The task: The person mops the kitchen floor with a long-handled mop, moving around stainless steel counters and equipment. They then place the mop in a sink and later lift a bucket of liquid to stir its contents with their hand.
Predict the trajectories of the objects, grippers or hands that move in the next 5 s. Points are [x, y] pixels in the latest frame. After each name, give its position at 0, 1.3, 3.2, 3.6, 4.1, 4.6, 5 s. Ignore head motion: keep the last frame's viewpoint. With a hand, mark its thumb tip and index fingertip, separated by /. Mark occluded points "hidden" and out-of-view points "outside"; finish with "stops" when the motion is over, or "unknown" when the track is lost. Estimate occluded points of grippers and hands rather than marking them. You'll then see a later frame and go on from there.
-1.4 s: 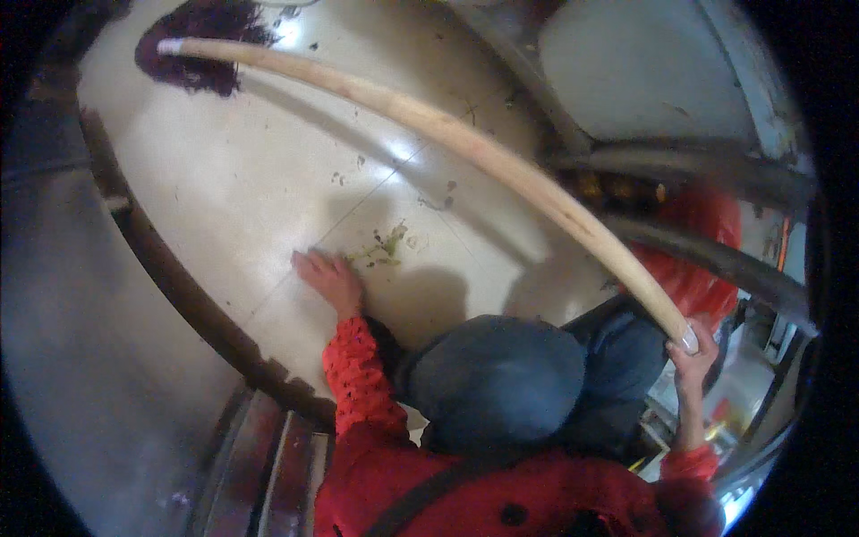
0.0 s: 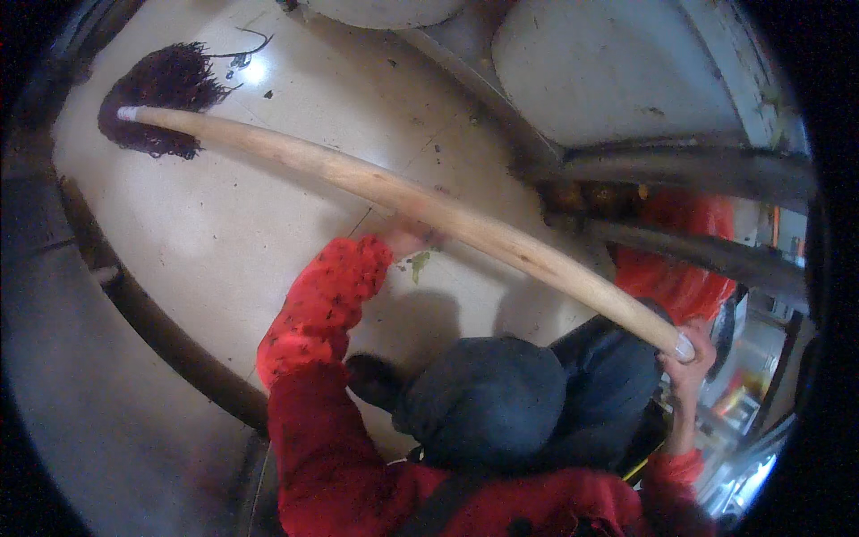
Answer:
wooden-handled mop: [389, 191] [363, 190] hidden hidden hidden hidden hidden
left hand: [445, 242]/[452, 210] [309, 242]/[308, 239] unknown
right hand: [662, 357]/[675, 334] [642, 350]/[658, 322] unknown

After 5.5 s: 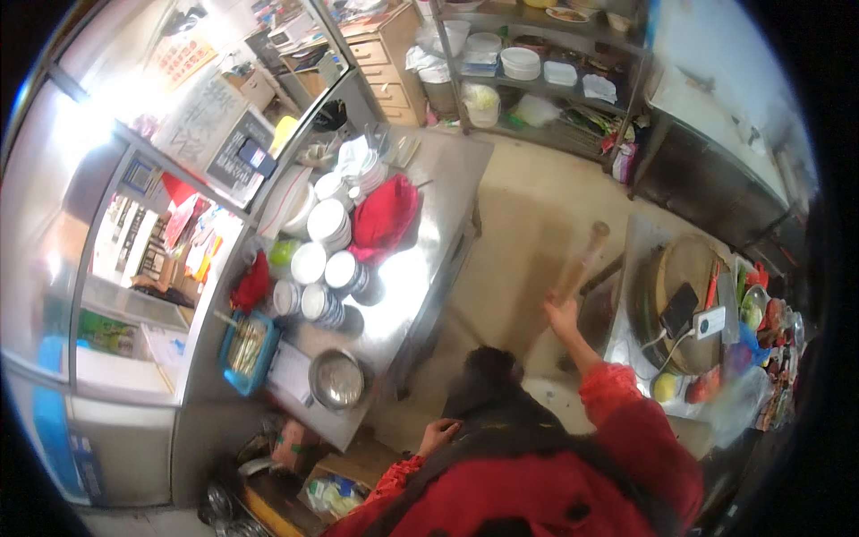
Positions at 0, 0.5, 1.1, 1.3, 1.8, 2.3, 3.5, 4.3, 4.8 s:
wooden-handled mop: [561, 298] [604, 317] [596, 289] [599, 270] [602, 228] [626, 196] [749, 227] hidden hidden
left hand: [458, 423]/[460, 421] [437, 343]/[440, 343] [451, 299]/[449, 299] [464, 274]/[460, 276] [518, 186]/[515, 190] [575, 137]/[570, 141] [724, 184]/[721, 186] [788, 246]/[788, 250] unknown
right hand: [546, 303]/[549, 299] [590, 313]/[596, 308] [579, 285]/[582, 284] [582, 270]/[584, 270] [590, 229]/[594, 231] [613, 189]/[618, 194] [744, 217]/[746, 221] unknown

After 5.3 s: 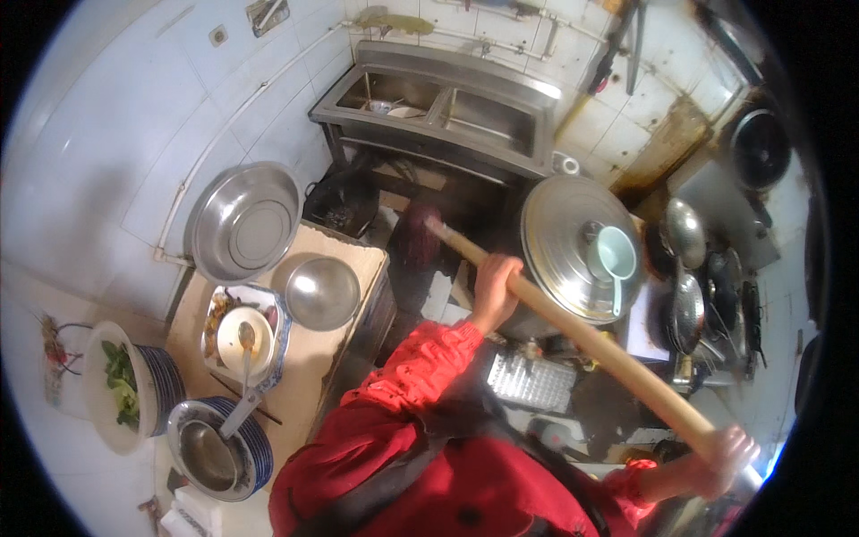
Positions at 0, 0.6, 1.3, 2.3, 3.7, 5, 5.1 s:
wooden-handled mop: [557, 320] [462, 76] [313, 50] [316, 98] outside hidden hidden
left hand: [518, 274]/[517, 267] [430, 74]/[425, 60] [315, 116]/[307, 122] [414, 239]/[416, 244] [502, 369]/[500, 368] [441, 516]/[443, 507] [435, 526]/[438, 517]
right hand: [727, 469]/[754, 436] [752, 195]/[751, 170] [306, 13]/[305, 13] [310, 115]/[313, 121] outside unknown

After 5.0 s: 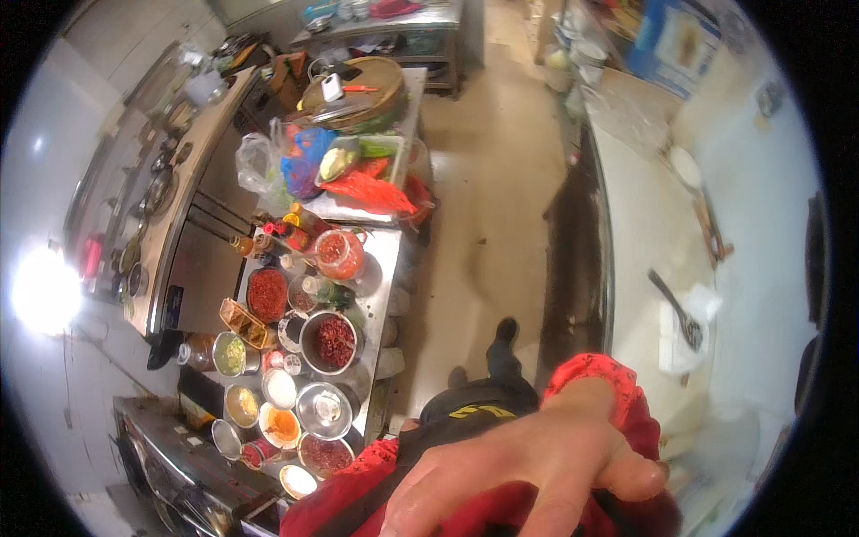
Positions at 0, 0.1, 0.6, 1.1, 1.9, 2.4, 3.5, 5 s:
left hand: [424, 416]/[424, 420] [426, 403]/[426, 408] [453, 300]/[452, 309] [452, 163]/[450, 165] [448, 85]/[445, 88] [432, 61]/[430, 65] [334, 55]/[332, 59] [270, 97]/[271, 101]
right hand: [668, 456]/outside [676, 320]/[588, 456] [499, 3]/[473, 14] [514, 84]/[514, 86] [458, 54]/[457, 55] [416, 49]/[415, 51] [324, 61]/[324, 63] [238, 137]/[241, 140]

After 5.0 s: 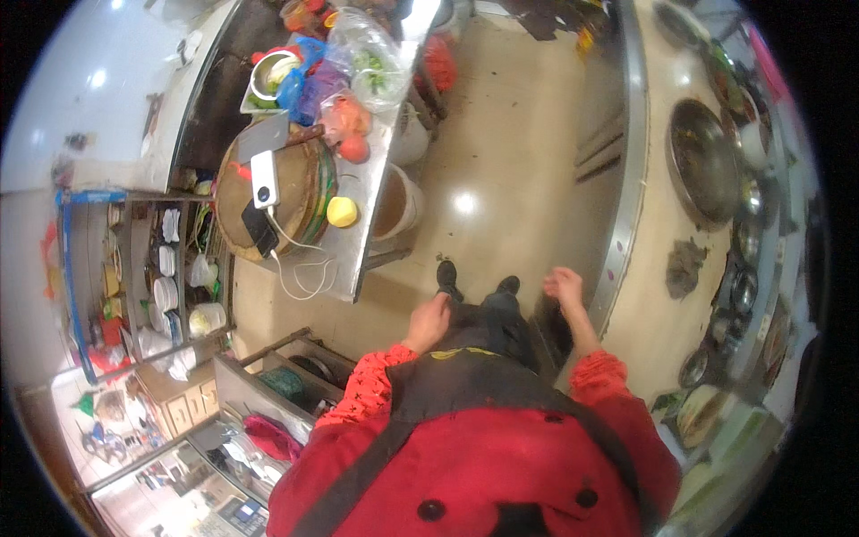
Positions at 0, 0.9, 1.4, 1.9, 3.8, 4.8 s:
white bucket of brownish liquid: [393, 204] hidden hidden hidden [707, 301] [712, 350]
left hand: [445, 308]/[446, 299] [410, 270]/[407, 270] [388, 236]/[386, 239] [380, 230]/[378, 234] [661, 212]/[647, 209] [717, 294]/[698, 278]
right hand: [555, 273]/[552, 268] [436, 190]/[438, 184] [424, 196]/[423, 190] [437, 203]/[434, 196] [699, 369]/[698, 355] [700, 409]/[694, 408]

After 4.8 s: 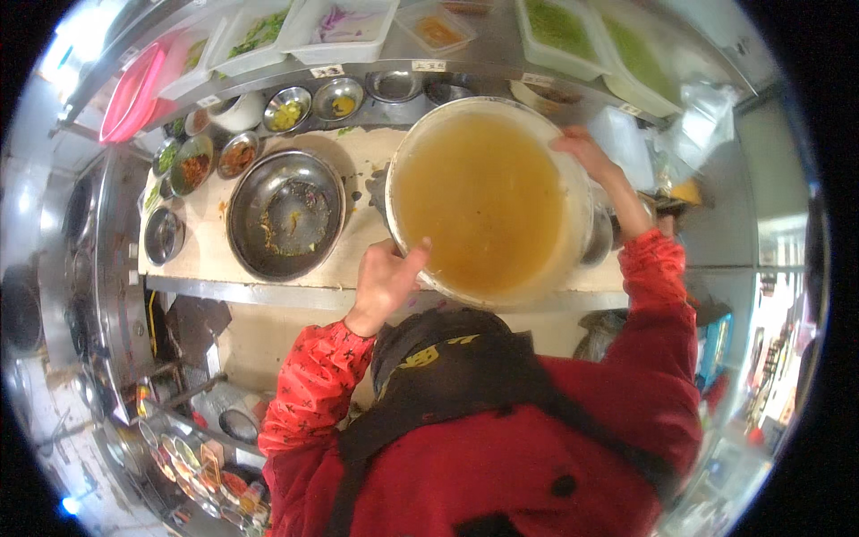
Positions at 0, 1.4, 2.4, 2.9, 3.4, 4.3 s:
left hand: [424, 241]/[415, 264] [320, 352]/[324, 354] [324, 372]/[330, 373] [323, 379]/[328, 383] [320, 382]/[325, 384] [343, 354]/[350, 356]
right hand: [553, 141]/[550, 139] [491, 194]/[488, 205] [451, 201]/[446, 214] [443, 210]/[438, 225] [465, 174]/[458, 187] [406, 189]/[399, 196]

